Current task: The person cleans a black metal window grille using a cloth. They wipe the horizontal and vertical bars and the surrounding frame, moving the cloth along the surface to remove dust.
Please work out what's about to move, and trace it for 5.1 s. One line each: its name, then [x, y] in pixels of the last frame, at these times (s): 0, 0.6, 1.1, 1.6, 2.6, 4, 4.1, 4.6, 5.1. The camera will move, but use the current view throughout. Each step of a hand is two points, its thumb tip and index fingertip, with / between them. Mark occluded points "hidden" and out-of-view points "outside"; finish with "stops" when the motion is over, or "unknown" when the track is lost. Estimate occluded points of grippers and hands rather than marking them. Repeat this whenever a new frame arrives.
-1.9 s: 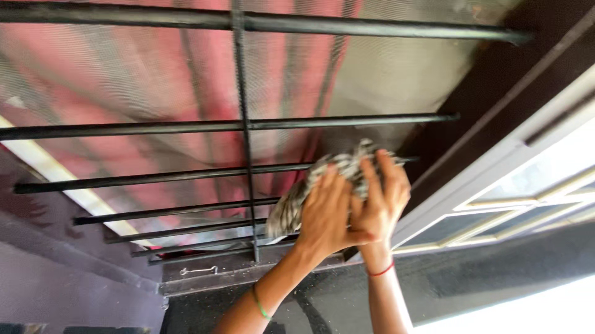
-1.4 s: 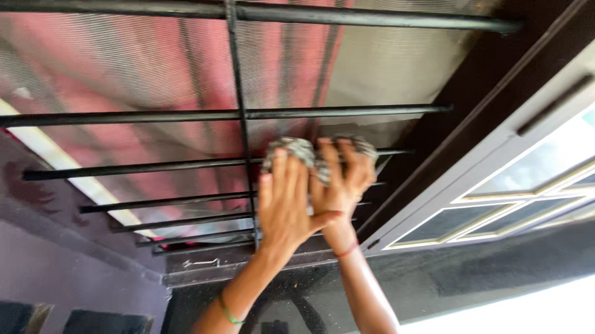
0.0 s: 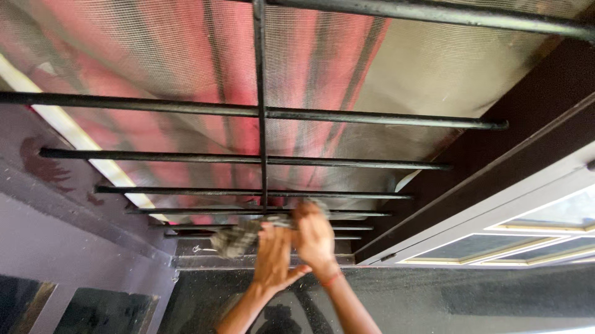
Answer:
checked grey and white cloth: [256, 232] [326, 215] [302, 242] [320, 230] [323, 232] [289, 243] [288, 244] [335, 250] [304, 269]
left hand: [304, 271]/[290, 227] [327, 244]/[289, 205] [356, 287]/[330, 233] [287, 253]/[279, 223] [278, 241]/[284, 218] [275, 263]/[276, 237] [281, 261]/[277, 242] [330, 272]/[323, 236] [270, 284]/[268, 256]
right hand: [298, 229]/[297, 214] [306, 215]/[308, 209] [343, 248]/[350, 241] [294, 229]/[306, 219] [298, 239]/[298, 221] [288, 250]/[288, 232] [290, 251]/[289, 232] [335, 260]/[344, 242] [275, 266]/[278, 244]

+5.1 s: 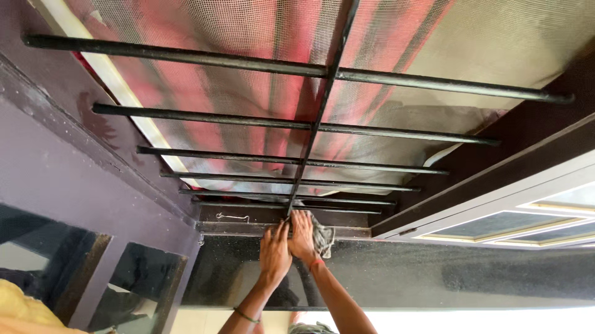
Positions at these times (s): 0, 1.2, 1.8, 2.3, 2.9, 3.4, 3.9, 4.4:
checked grey and white cloth: [319, 237] [366, 279] [354, 243] [374, 268] [265, 245] [368, 270] [252, 274] [415, 286]
left hand: [286, 247]/[285, 221] [295, 224]/[305, 203] [276, 226]/[273, 197] [268, 214]/[276, 197] [236, 220]/[248, 197] [237, 219]/[251, 192] [239, 220]/[251, 195] [239, 213]/[253, 191]
right hand: [290, 231]/[295, 211] [354, 262]/[359, 258] [331, 233]/[338, 208] [355, 259]/[365, 245] [226, 271]/[235, 246] [343, 264]/[359, 252] [237, 282]/[242, 268] [390, 284]/[409, 287]

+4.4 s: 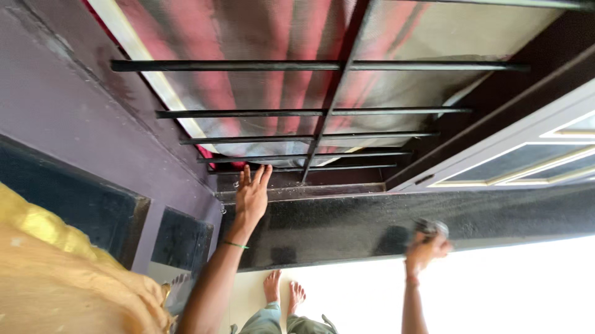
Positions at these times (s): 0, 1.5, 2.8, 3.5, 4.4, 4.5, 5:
checked grey and white cloth: [430, 232] [281, 237] [281, 191] [272, 190] [303, 224] [286, 211] [344, 211]
left hand: [258, 186]/[269, 164] [264, 175]/[263, 169] [252, 196]/[251, 186] [247, 158]/[230, 150] [245, 157]/[227, 154] [244, 157]/[227, 154] [247, 161]/[229, 156]
right hand: [406, 234]/[423, 234] [281, 253]/[279, 245] [274, 207]/[275, 192] [248, 190]/[250, 179] [283, 194]/[294, 194] [266, 191]/[275, 184] [338, 206]/[345, 197]

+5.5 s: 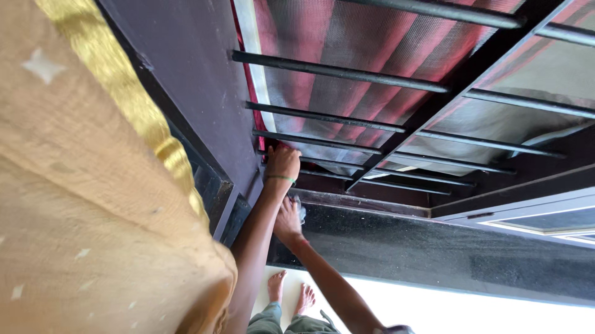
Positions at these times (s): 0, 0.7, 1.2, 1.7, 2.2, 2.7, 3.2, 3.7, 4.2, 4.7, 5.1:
checked grey and white cloth: [297, 212] [303, 234] [310, 218] [308, 229] [308, 233] [306, 224] [300, 226] [314, 239] [302, 223] [312, 231] [328, 232]
right hand: [275, 217]/[275, 200] [319, 216]/[321, 217] [277, 191]/[278, 187] [280, 195]/[281, 187] [283, 196]/[281, 186] [275, 201]/[270, 188] [306, 215]/[303, 195] [313, 202]/[313, 190] [277, 182]/[280, 171] [312, 194]/[299, 189] [357, 225]/[351, 215]

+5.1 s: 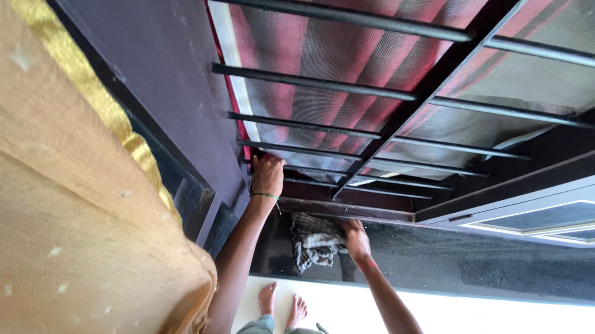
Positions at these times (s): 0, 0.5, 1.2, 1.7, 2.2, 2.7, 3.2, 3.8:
checked grey and white cloth: [317, 239] [312, 236] [310, 243] [312, 240] [309, 239] [319, 242] [316, 240] [327, 253]
left hand: [281, 167]/[283, 166] [287, 168]/[288, 168] [281, 167]/[284, 166] [283, 189]/[284, 181] [289, 193]/[286, 198] [291, 191]/[286, 185] [317, 176]/[319, 172] [307, 182]/[302, 167]
right hand: [345, 231]/[339, 221] [261, 208]/[261, 200] [283, 217]/[283, 210] [329, 207]/[330, 202] [308, 215]/[308, 210] [294, 227]/[296, 216] [261, 204]/[259, 198] [336, 226]/[334, 213]

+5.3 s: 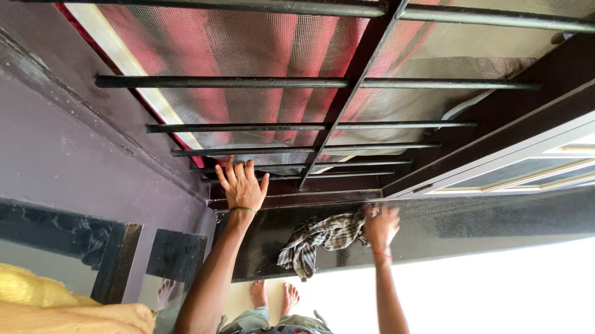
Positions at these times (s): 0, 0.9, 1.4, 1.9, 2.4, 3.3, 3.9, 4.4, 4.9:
checked grey and white cloth: [324, 238] [299, 236] [263, 226] [320, 224] [351, 231] [312, 212] [312, 212] [308, 217] [347, 219]
left hand: [266, 174]/[249, 161] [267, 157]/[251, 166] stops
right hand: [365, 208]/[383, 208] [276, 210]/[274, 206] [229, 212]/[223, 207] [344, 207]/[331, 192] [379, 217]/[383, 216] [281, 188]/[288, 181] [306, 185]/[304, 178] [280, 201]/[278, 191] [362, 204]/[348, 184]

